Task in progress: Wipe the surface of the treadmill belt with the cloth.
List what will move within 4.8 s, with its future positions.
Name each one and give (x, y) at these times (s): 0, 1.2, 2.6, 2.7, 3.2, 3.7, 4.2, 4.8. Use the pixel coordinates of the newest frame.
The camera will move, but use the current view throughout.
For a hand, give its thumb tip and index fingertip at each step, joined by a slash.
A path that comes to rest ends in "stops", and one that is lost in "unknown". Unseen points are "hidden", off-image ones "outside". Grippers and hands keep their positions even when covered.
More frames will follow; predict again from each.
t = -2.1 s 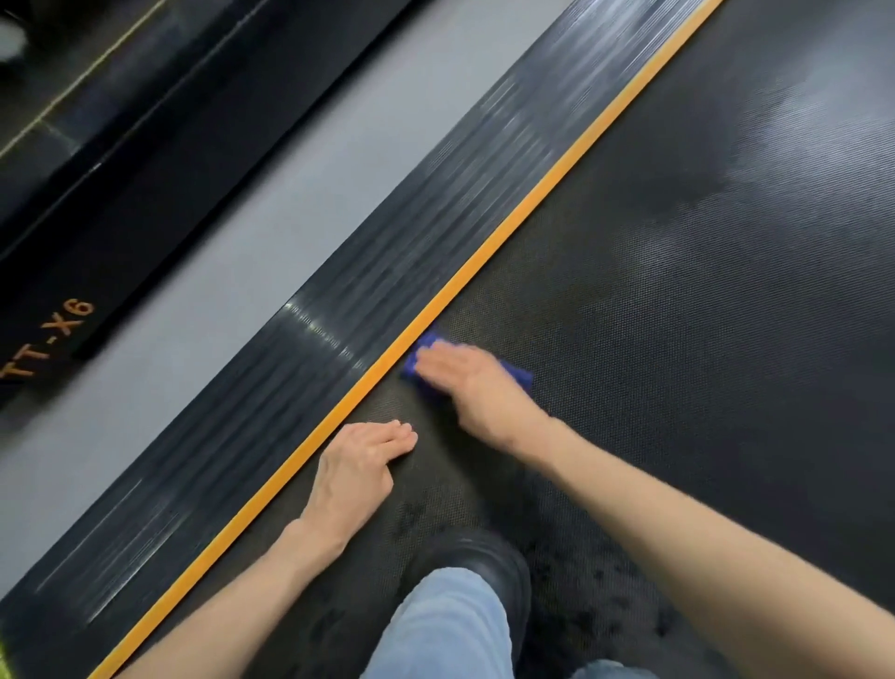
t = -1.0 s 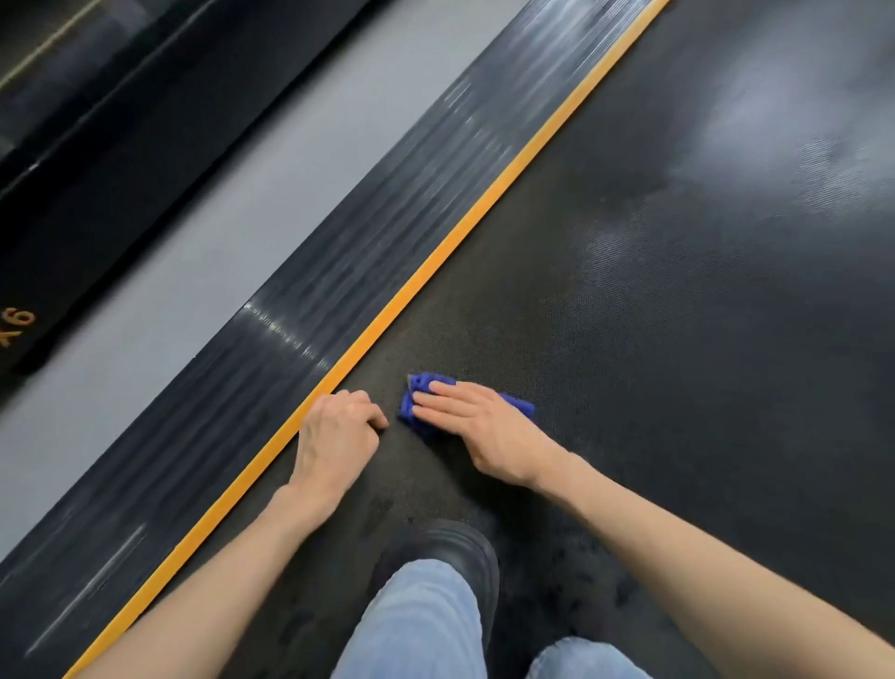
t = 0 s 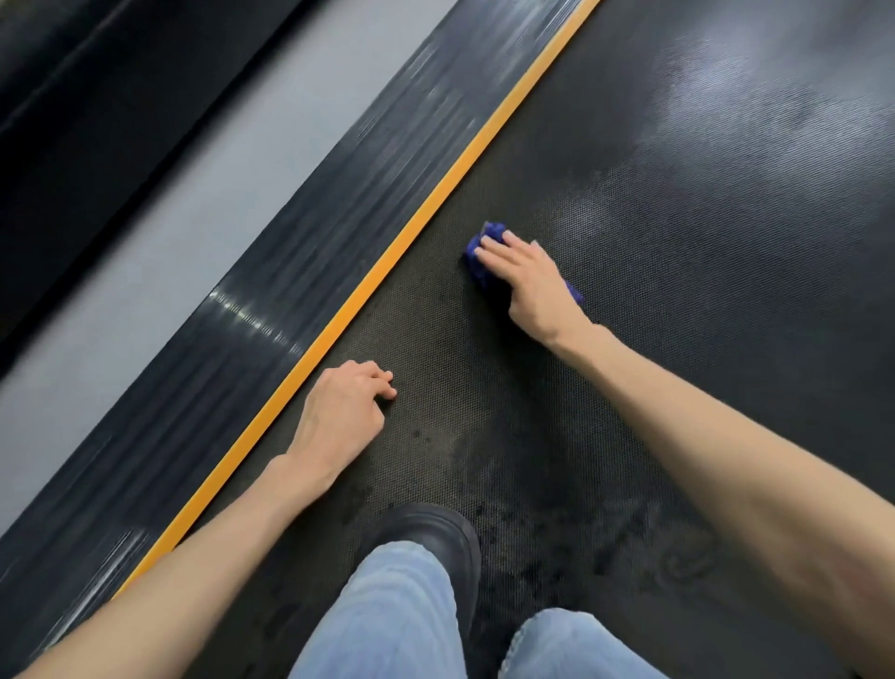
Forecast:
blue cloth: (492, 251) (546, 353) (607, 480) (681, 397) (653, 510) (846, 411) (827, 471) (823, 468)
left hand: (361, 399)/(390, 394) (433, 386)/(465, 370) (532, 400)/(563, 394) (536, 402)/(571, 397) (551, 397)/(583, 393) (579, 401)/(624, 376) (620, 394)/(644, 367) (608, 440)/(653, 363)
right hand: (516, 289)/(477, 254) (578, 388)/(538, 358) (666, 509)/(605, 472) (733, 437)/(682, 392) (709, 553)/(653, 502) (829, 463)/(861, 397) (834, 517)/(846, 445) (831, 500)/(844, 449)

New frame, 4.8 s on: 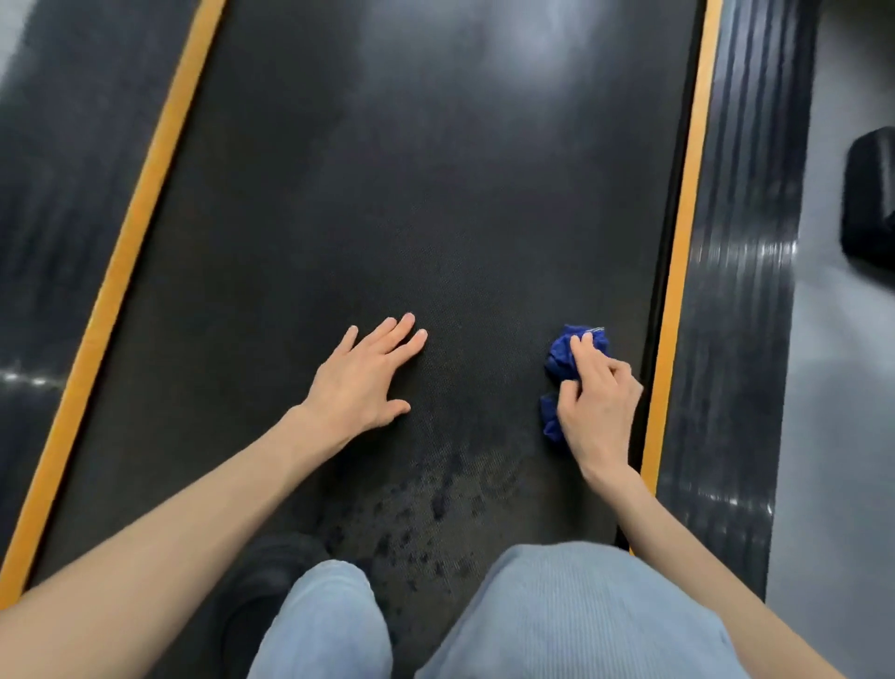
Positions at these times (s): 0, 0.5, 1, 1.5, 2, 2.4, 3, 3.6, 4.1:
blue cloth: (569, 358) (568, 354) (485, 389) (510, 366) (451, 399) (475, 386) (274, 446) (176, 447) (124, 430)
left hand: (411, 403)/(425, 321) (401, 410)/(422, 322) (401, 410)/(415, 323) (399, 412)/(405, 333) (322, 438)/(310, 372) (271, 461)/(246, 406) (125, 514)/(153, 459) (131, 541)/(149, 462) (137, 540)/(142, 460)
right hand: (579, 381)/(578, 338) (569, 382)/(577, 340) (496, 426)/(488, 374) (510, 400)/(511, 354) (454, 434)/(449, 390) (472, 437)/(483, 378) (301, 476)/(270, 435) (226, 448)/(168, 444) (193, 426)/(115, 434)

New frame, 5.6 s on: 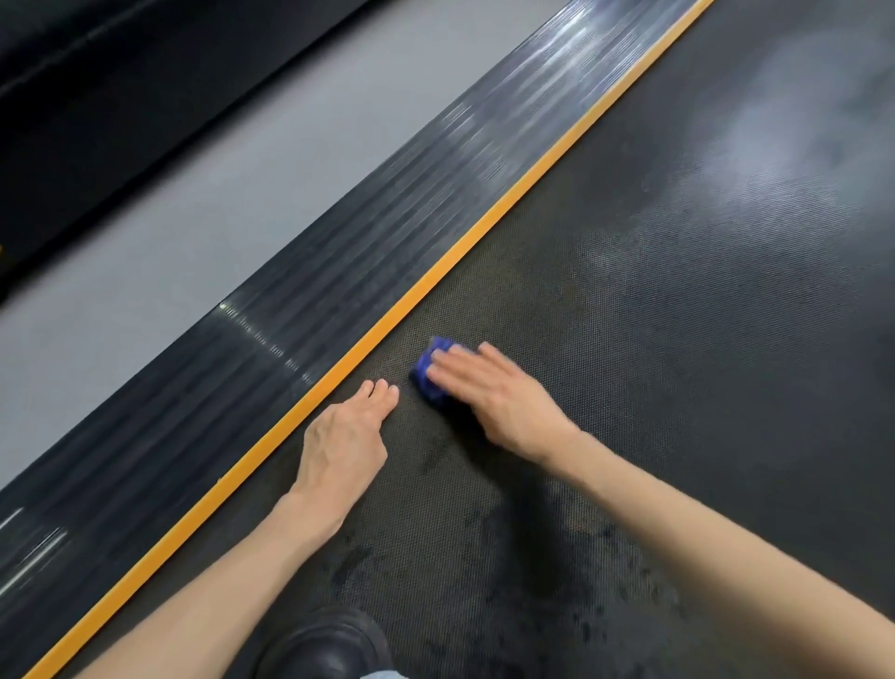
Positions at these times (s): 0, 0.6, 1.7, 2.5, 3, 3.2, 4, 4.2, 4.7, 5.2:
blue cloth: (438, 367) (491, 362) (558, 350) (462, 383) (457, 315) (507, 285) (394, 360) (473, 305) (481, 293) (513, 284)
left hand: (361, 444)/(392, 400) (365, 416)/(393, 386) (368, 412)/(392, 378) (368, 423)/(395, 366) (373, 441)/(396, 369) (371, 447)/(398, 369) (285, 468)/(317, 427) (295, 465)/(317, 418) (300, 497)/(304, 499) (319, 472)/(343, 435)
right hand: (481, 392)/(440, 360) (520, 405)/(490, 361) (585, 396)/(562, 341) (502, 410)/(458, 373) (485, 340)/(452, 303) (531, 318)/(506, 266) (434, 382)/(396, 353) (483, 348)/(464, 298) (492, 338)/(475, 301) (527, 316)/(516, 273)

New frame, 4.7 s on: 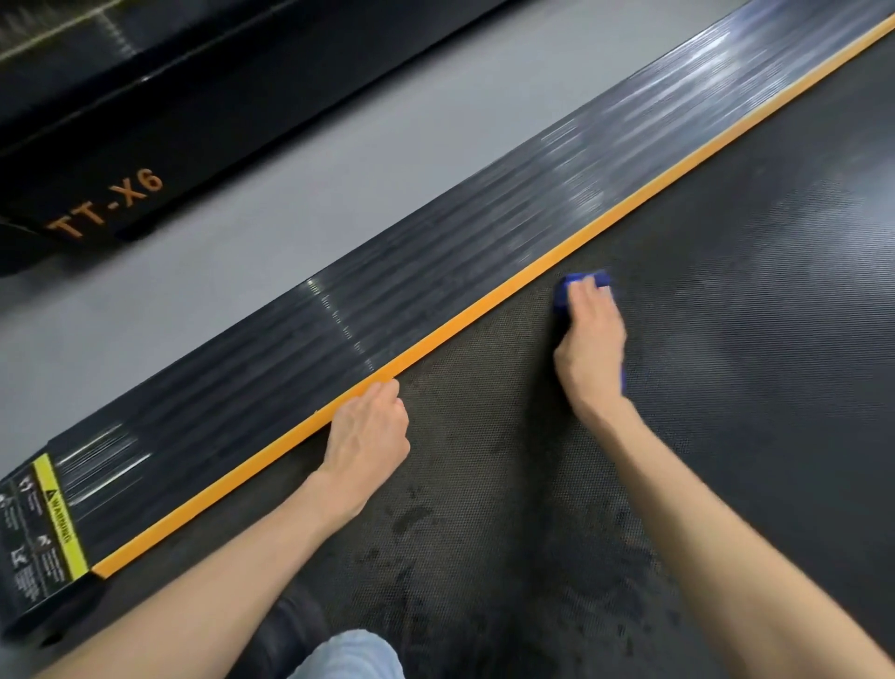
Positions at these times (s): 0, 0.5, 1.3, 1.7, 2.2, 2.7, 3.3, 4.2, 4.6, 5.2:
blue cloth: (580, 294) (613, 292) (470, 396) (486, 427) (491, 473) (491, 481) (503, 457) (641, 341) (632, 362) (775, 479)
left hand: (378, 446)/(385, 447) (397, 428)/(424, 400) (406, 428)/(426, 410) (396, 430)/(426, 405) (411, 409)/(427, 408) (411, 411)/(428, 406) (421, 396)/(430, 397) (424, 409)/(448, 387) (425, 416)/(449, 383) (519, 457)/(567, 423)
right hand: (583, 340)/(572, 301) (622, 326)/(619, 281) (502, 429)/(469, 392) (502, 475)/(474, 432) (502, 504)/(481, 470) (499, 505)/(477, 478) (534, 485)/(503, 451) (635, 362)/(631, 338) (640, 407)/(641, 355) (759, 534)/(788, 473)

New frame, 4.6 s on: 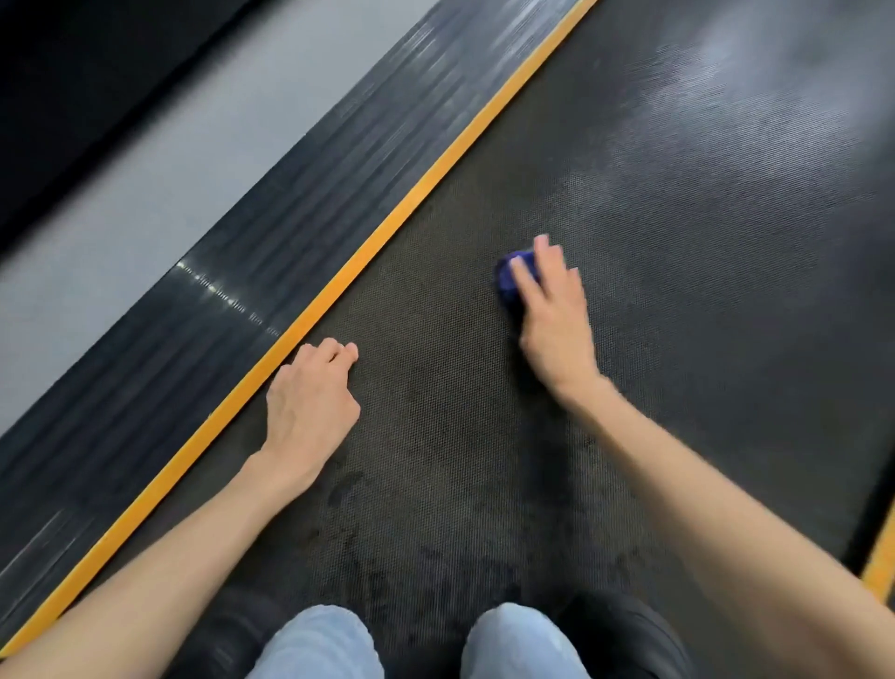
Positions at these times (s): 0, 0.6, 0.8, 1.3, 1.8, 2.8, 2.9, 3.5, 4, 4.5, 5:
blue cloth: (519, 276) (663, 346) (690, 360) (746, 383) (697, 368) (610, 402) (730, 384) (716, 380) (714, 348) (755, 401) (772, 441)
left hand: (329, 385)/(347, 345) (432, 396)/(468, 350) (432, 379)/(467, 347) (444, 372)/(468, 360) (447, 373)/(470, 355) (433, 391)/(459, 364) (434, 391)/(459, 364) (437, 391)/(460, 365) (440, 388)/(456, 379) (533, 361)/(606, 308) (547, 418)/(623, 326)
right hand: (537, 316)/(525, 267) (661, 398)/(672, 337) (682, 398)/(682, 356) (745, 430)/(764, 378) (688, 421)/(693, 366) (627, 432)/(605, 402) (736, 413)/(730, 385) (716, 421)/(719, 371) (691, 405)/(716, 331) (738, 445)/(775, 379) (760, 476)/(823, 428)

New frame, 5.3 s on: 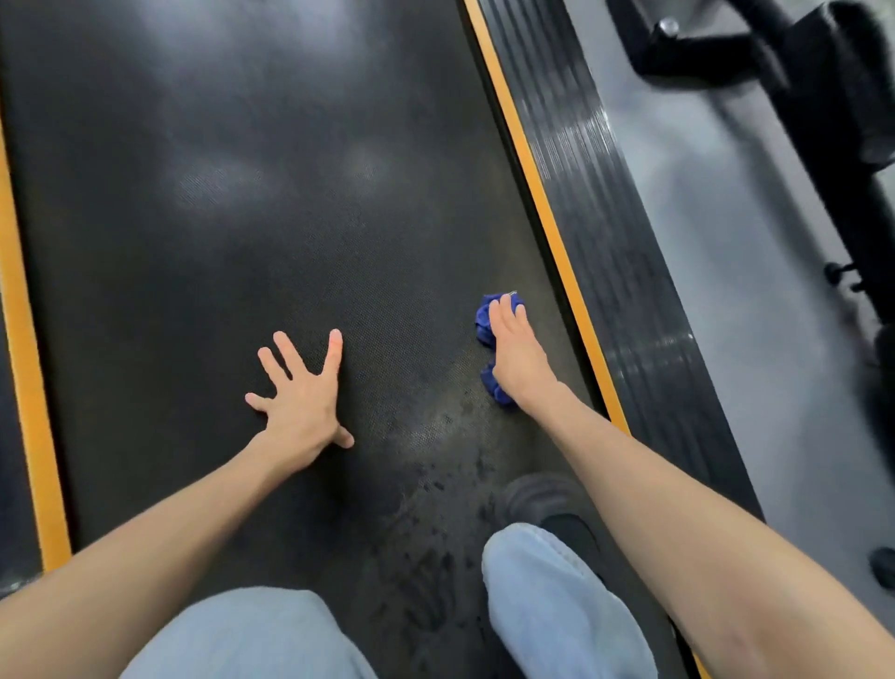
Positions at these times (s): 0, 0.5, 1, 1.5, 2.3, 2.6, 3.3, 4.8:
blue cloth: (495, 328) (488, 388) (481, 380) (511, 394) (486, 336) (447, 406) (321, 389) (341, 583)
left hand: (354, 442)/(334, 327) (354, 441)/(335, 328) (346, 452)/(328, 362) (342, 458)/(312, 397) (326, 476)/(297, 428) (314, 490)/(282, 467) (245, 640)/(183, 584) outside
right hand: (502, 345)/(500, 291) (514, 416)/(482, 375) (496, 399)/(476, 372) (522, 415)/(504, 382) (490, 360)/(481, 326) (479, 432)/(441, 396) (347, 403)/(307, 372) (367, 606)/(322, 566)

